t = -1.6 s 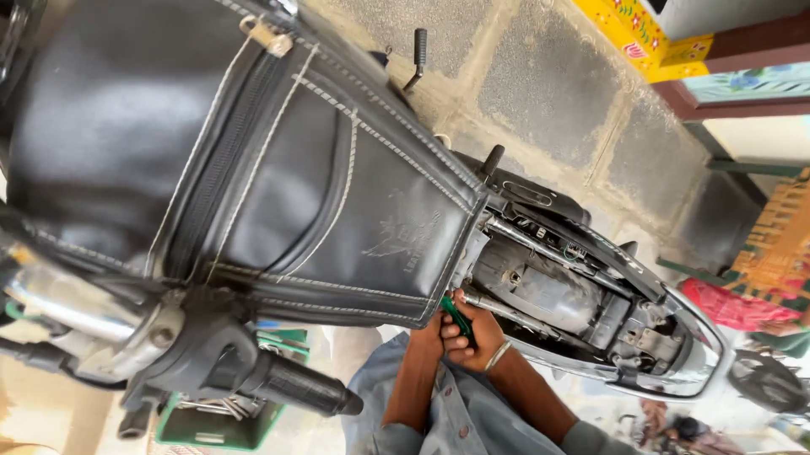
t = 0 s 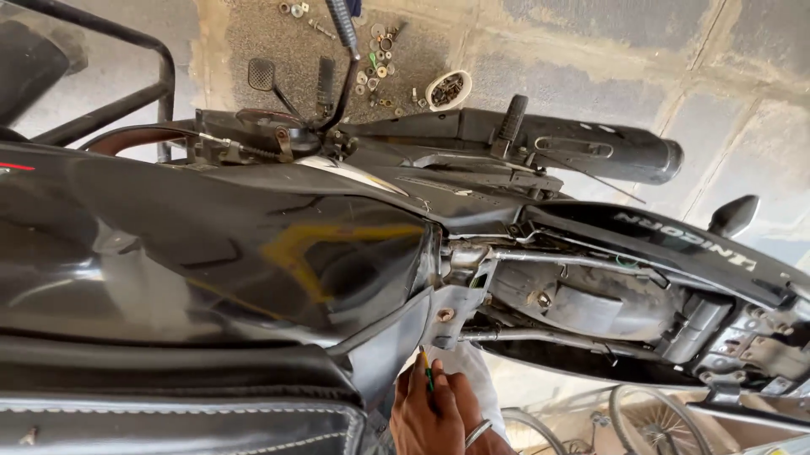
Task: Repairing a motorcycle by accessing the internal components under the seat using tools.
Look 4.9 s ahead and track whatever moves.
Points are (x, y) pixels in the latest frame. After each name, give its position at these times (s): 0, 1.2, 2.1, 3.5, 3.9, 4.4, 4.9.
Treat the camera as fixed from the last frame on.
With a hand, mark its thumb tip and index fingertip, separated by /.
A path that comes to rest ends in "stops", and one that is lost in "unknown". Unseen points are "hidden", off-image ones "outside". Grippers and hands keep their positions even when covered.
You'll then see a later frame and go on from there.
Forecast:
green-handled screwdriver: (428, 372) hidden hidden hidden hidden hidden (455, 399)
left hand: (439, 376)/(418, 351) outside/(445, 451) (430, 351)/(442, 344) (408, 349)/(421, 353) (415, 355)/(429, 340) (413, 373)/(428, 353) (434, 371)/(441, 371)
right hand: (438, 430)/(432, 437) (442, 364)/(432, 363) (411, 407)/(427, 404) (425, 444)/(417, 431) (416, 448)/(424, 439) outside (462, 444)/(483, 433)

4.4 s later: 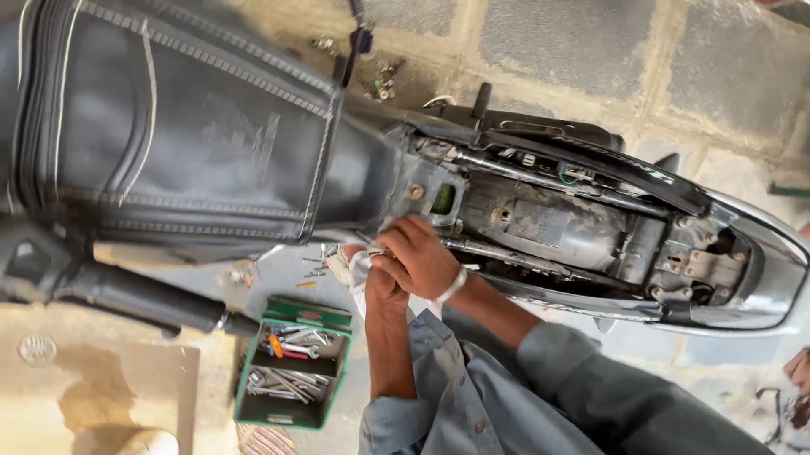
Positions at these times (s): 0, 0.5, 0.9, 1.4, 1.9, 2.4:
green-handled screwdriver: hidden (417, 239) (415, 240) (413, 241) (449, 241) hidden
left hand: (385, 245)/(400, 235) (402, 236)/(409, 236) (401, 229)/(399, 235) (390, 234)/(407, 238) (430, 253)/(438, 224) (419, 251)/(419, 232)
right hand: (374, 258)/(387, 247) (418, 250)/(437, 247) (424, 270)/(429, 245) (421, 269)/(441, 242) (442, 283)/(449, 252) (449, 290)/(445, 259)

